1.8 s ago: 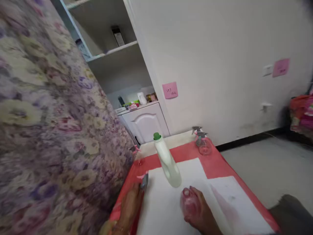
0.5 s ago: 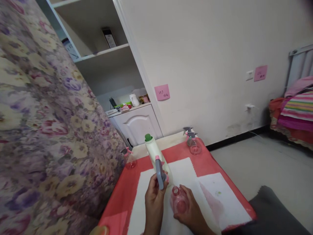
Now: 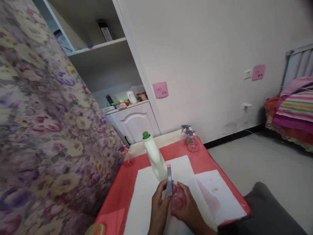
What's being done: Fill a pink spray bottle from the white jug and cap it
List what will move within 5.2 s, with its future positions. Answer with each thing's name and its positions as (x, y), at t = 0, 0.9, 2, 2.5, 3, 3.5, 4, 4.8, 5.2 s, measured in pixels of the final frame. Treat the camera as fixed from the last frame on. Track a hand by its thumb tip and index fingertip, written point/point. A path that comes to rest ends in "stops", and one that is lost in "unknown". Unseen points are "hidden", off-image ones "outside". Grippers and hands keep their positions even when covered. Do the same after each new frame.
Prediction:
clear pink spray bottle: (178, 200) (178, 200) (177, 207) (174, 208) (177, 209) (178, 208) (176, 209) stops
left hand: (172, 191)/(172, 182) (174, 188)/(173, 180) (173, 196)/(171, 181) (174, 199)/(171, 183) (173, 196)/(170, 182) (174, 196)/(170, 182) (173, 198)/(170, 183) (169, 180)/(171, 184) (169, 178)/(171, 184)
right hand: (175, 211)/(178, 184) (175, 212)/(178, 184) (174, 191)/(170, 185) (171, 191)/(170, 194) (173, 191)/(176, 189) (174, 191)/(172, 188) (172, 190)/(172, 193) (174, 189)/(173, 189) (176, 190)/(174, 189)

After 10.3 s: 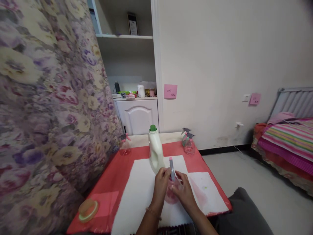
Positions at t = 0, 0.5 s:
left hand: (170, 167)/(171, 174) (165, 182)/(167, 180)
right hand: (173, 186)/(175, 172) (174, 193)/(176, 178)

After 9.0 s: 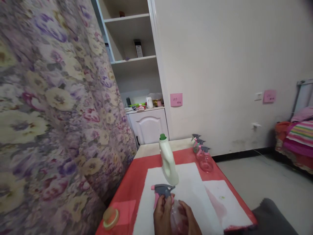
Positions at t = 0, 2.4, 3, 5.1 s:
clear pink spray bottle: (178, 219) hidden (168, 199) hidden
grey and pink spray head: (163, 191) (143, 186) stops
white jug with green spout: (168, 161) (168, 161) (168, 161) (184, 176)
left hand: (170, 197)/(170, 196) (140, 192)/(143, 187) (159, 203)/(160, 195) unknown

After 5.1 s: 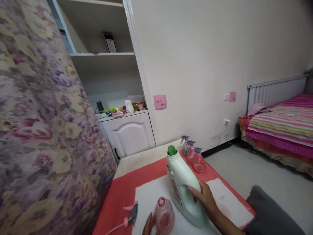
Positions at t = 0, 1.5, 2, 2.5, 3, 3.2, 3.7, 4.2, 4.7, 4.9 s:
white jug with green spout: (186, 189) (195, 197) (202, 195) (204, 199) (204, 198) (204, 197) (203, 194) (202, 192) (203, 190) (203, 189)
right hand: (188, 186)/(191, 191) (205, 199)/(210, 219) (204, 193)/(210, 198) (200, 202)/(209, 199) unknown

